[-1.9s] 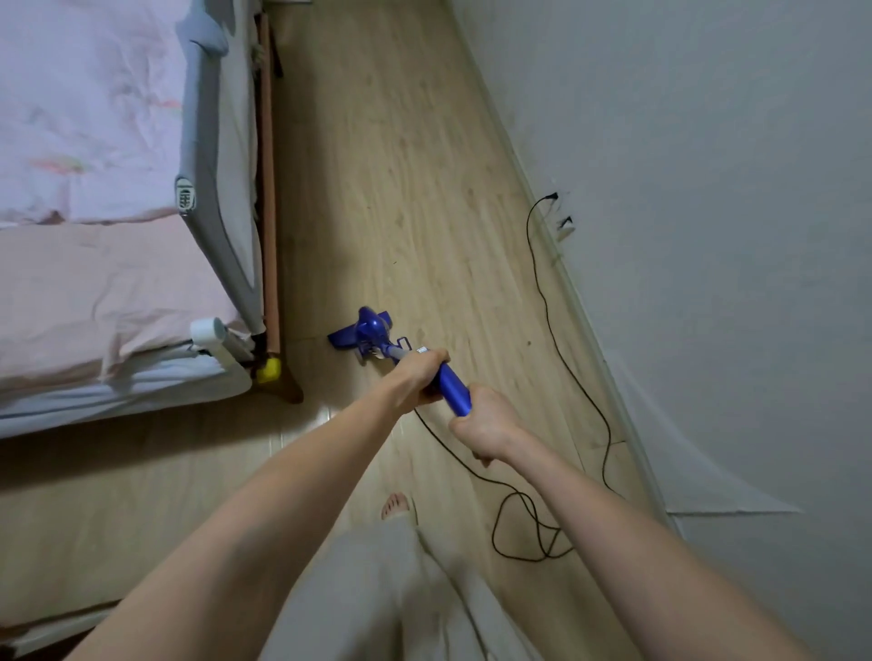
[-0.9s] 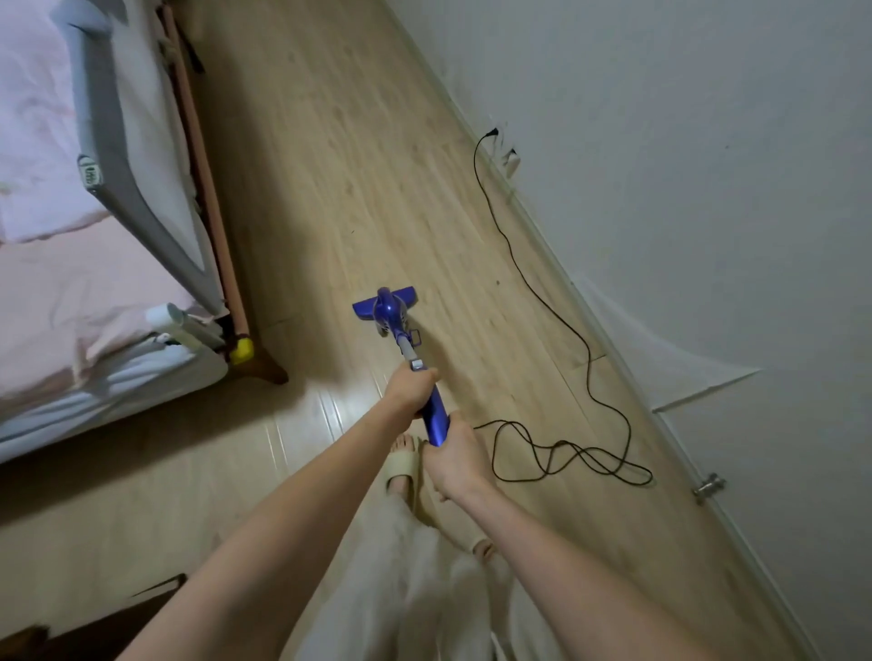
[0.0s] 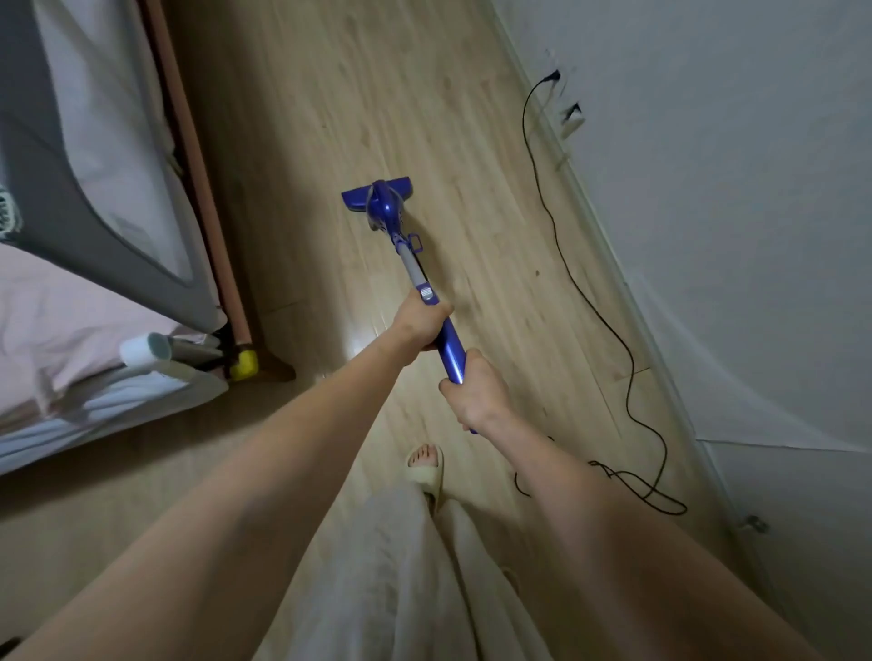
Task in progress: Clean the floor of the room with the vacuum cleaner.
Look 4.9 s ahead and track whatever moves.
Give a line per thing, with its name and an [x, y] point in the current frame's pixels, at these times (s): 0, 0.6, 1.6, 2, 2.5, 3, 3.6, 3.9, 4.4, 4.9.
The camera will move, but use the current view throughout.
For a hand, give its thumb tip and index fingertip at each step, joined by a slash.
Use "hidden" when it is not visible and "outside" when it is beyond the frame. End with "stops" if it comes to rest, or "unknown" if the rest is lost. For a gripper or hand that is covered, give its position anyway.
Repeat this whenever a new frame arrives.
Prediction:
blue corded stick vacuum cleaner: [410, 262] [503, 433] [538, 507] [488, 352] [464, 253] [506, 313] [650, 610] [656, 656] [585, 449] [531, 279]
left hand: [449, 306]/[440, 303] [565, 463]/[556, 464] [576, 555]/[563, 551] [519, 402]/[509, 396] [494, 299]/[488, 301] [561, 363]/[545, 366] [717, 638]/[715, 653] outside [623, 499]/[615, 507] [558, 331]/[551, 329]
right hand: [447, 382]/[458, 371] [585, 564]/[590, 544] outside/[578, 660] [507, 486]/[520, 475] [473, 356]/[488, 366] [550, 440]/[561, 441] outside outside [613, 603]/[623, 598] [532, 390]/[553, 395]

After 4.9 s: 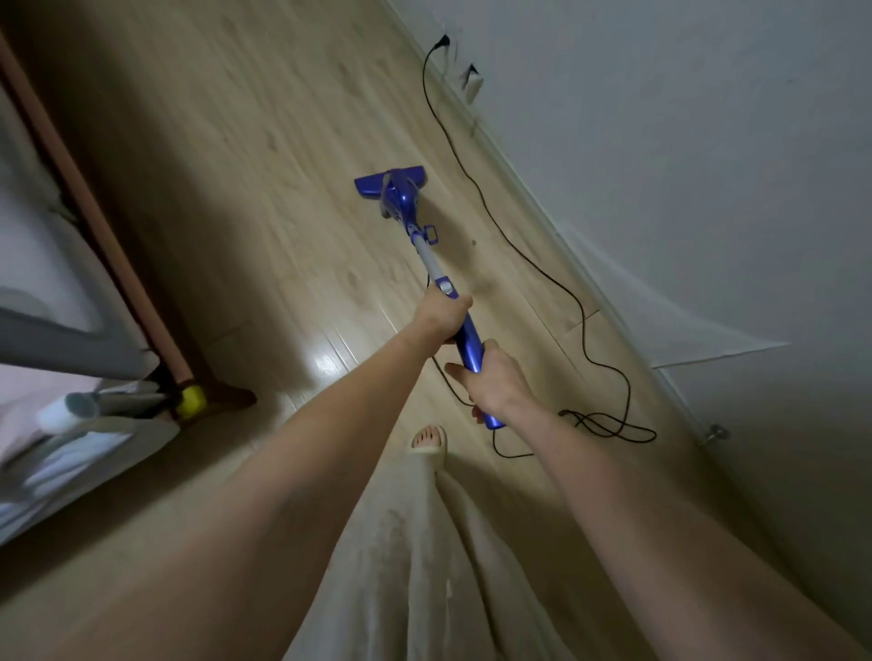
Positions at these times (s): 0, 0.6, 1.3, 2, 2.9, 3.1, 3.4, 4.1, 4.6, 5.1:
blue corded stick vacuum cleaner: [426, 255] [428, 219] [513, 272] [716, 481] [613, 299] [615, 296] [646, 339] [780, 463] [635, 294] [640, 279]
left hand: [466, 300]/[459, 300] [477, 259]/[470, 266] [570, 295]/[562, 306] [762, 490]/[753, 501] [656, 336]/[643, 344] [666, 342]/[649, 350] [700, 374]/[678, 384] [860, 477]/[858, 490] [682, 330]/[664, 334] [697, 322]/[677, 328]
right hand: [449, 364]/[472, 364] [471, 327]/[483, 324] [584, 371]/[593, 362] [801, 604]/[808, 588] [659, 413]/[673, 403] [671, 421]/[691, 412] [711, 459]/[721, 448] outside [690, 403]/[702, 394] [705, 390]/[713, 387]

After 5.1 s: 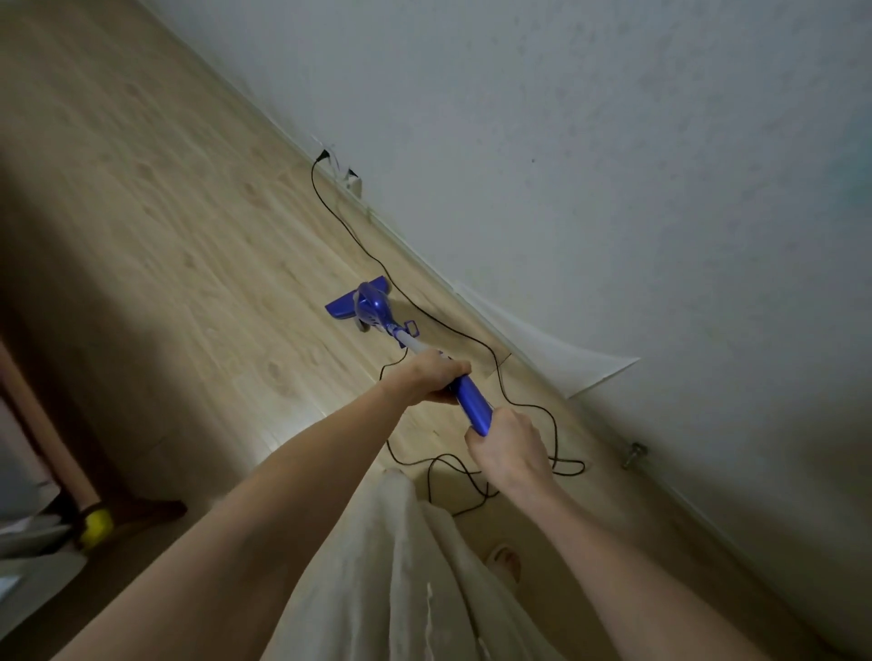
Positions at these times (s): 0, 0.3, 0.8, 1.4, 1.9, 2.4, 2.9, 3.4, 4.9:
blue corded stick vacuum cleaner: [407, 341] [472, 398] [522, 407] [371, 273] [286, 232] [316, 296] [402, 403] [418, 380] [199, 305]
left hand: [469, 367]/[458, 374] [539, 405]/[533, 416] [596, 410]/[594, 420] [423, 292]/[416, 295] [324, 262]/[321, 265] [362, 323]/[357, 326] [452, 402]/[447, 407] [485, 379]/[476, 385] [244, 324]/[241, 326]
right hand: [471, 427]/[486, 422] [549, 475]/[566, 464] [637, 477]/[641, 459] [436, 335]/[447, 327] [321, 304]/[335, 299] [364, 382]/[371, 374] [485, 475]/[490, 459] [524, 438]/[521, 422] [234, 386]/[238, 378]

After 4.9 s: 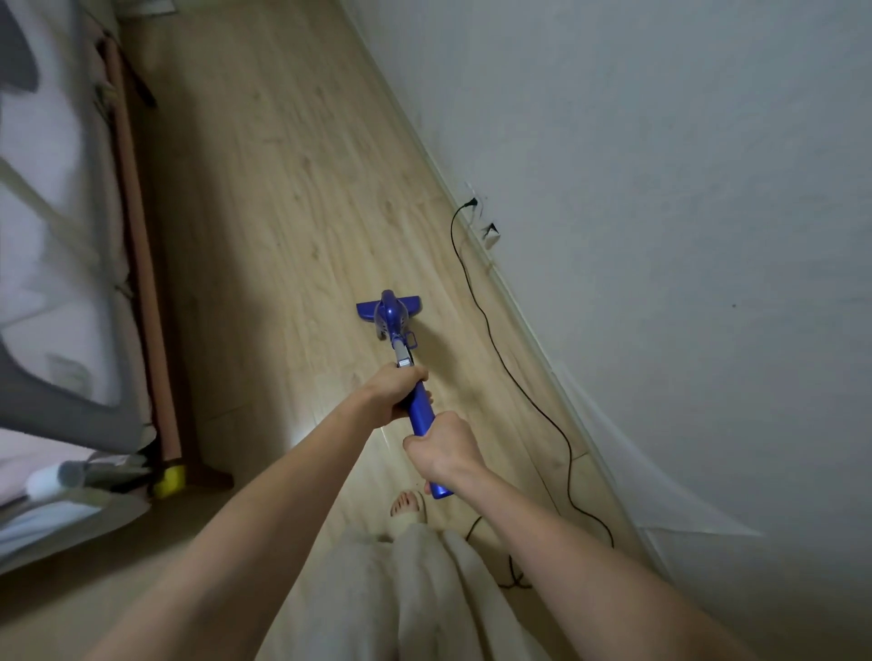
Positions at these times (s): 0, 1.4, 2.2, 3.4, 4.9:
blue corded stick vacuum cleaner: [402, 350] [481, 422] [347, 296] [510, 460] [215, 214]
left hand: [426, 378]/[422, 379] [534, 435]/[526, 440] [383, 324]/[376, 322] [563, 465]/[547, 465] [261, 233]/[256, 238]
right hand: [414, 444]/[425, 440] [571, 501]/[575, 488] [386, 362]/[393, 354] [603, 531]/[603, 519] [248, 262]/[260, 265]

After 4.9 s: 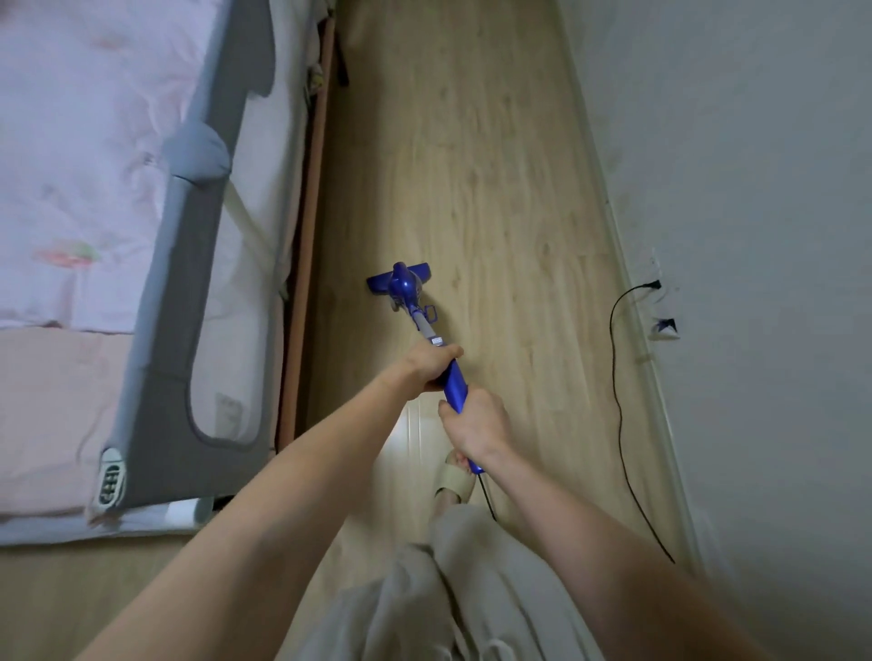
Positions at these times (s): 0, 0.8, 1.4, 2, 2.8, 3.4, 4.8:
blue corded stick vacuum cleaner: [422, 323] [366, 195] [363, 247] [358, 264] [367, 175] [401, 269] [394, 157]
left hand: [461, 351]/[454, 356] [401, 227]/[394, 229] [404, 275]/[399, 279] [390, 293]/[385, 297] [400, 207]/[395, 210] [452, 299]/[445, 300] [421, 192]/[412, 194]
right hand: [447, 400]/[457, 404] [385, 259]/[401, 261] [395, 309]/[409, 301] [371, 329]/[386, 320] [384, 236]/[400, 236] [441, 334]/[459, 338] [393, 222]/[403, 226]

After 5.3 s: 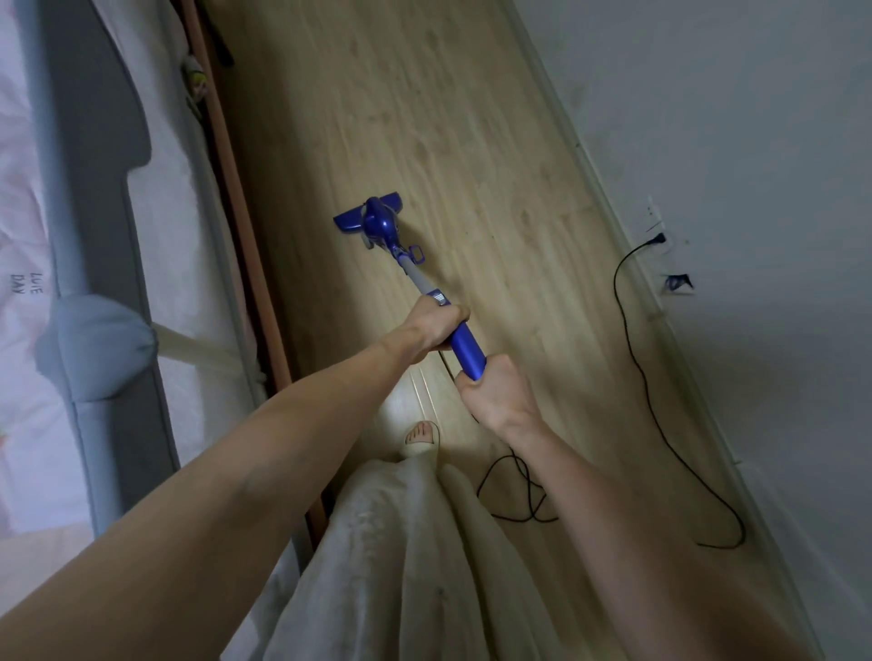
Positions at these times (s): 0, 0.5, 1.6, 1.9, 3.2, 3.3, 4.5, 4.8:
blue corded stick vacuum cleaner: [416, 274] [507, 413] [475, 220] [467, 194] [624, 491] [629, 496] [465, 184] [482, 205]
left hand: [464, 315]/[458, 315] [549, 464]/[540, 457] [514, 269]/[502, 269] [505, 240]/[493, 242] [683, 502]/[679, 514] [690, 511]/[685, 522] [504, 226]/[499, 229] [523, 247]/[519, 248]
right hand: [465, 375]/[476, 383] [546, 551]/[557, 563] [502, 307]/[511, 311] [494, 276]/[504, 282] [719, 602]/[724, 608] [729, 615]/[732, 619] [500, 254]/[515, 269] [526, 279]/[540, 294]

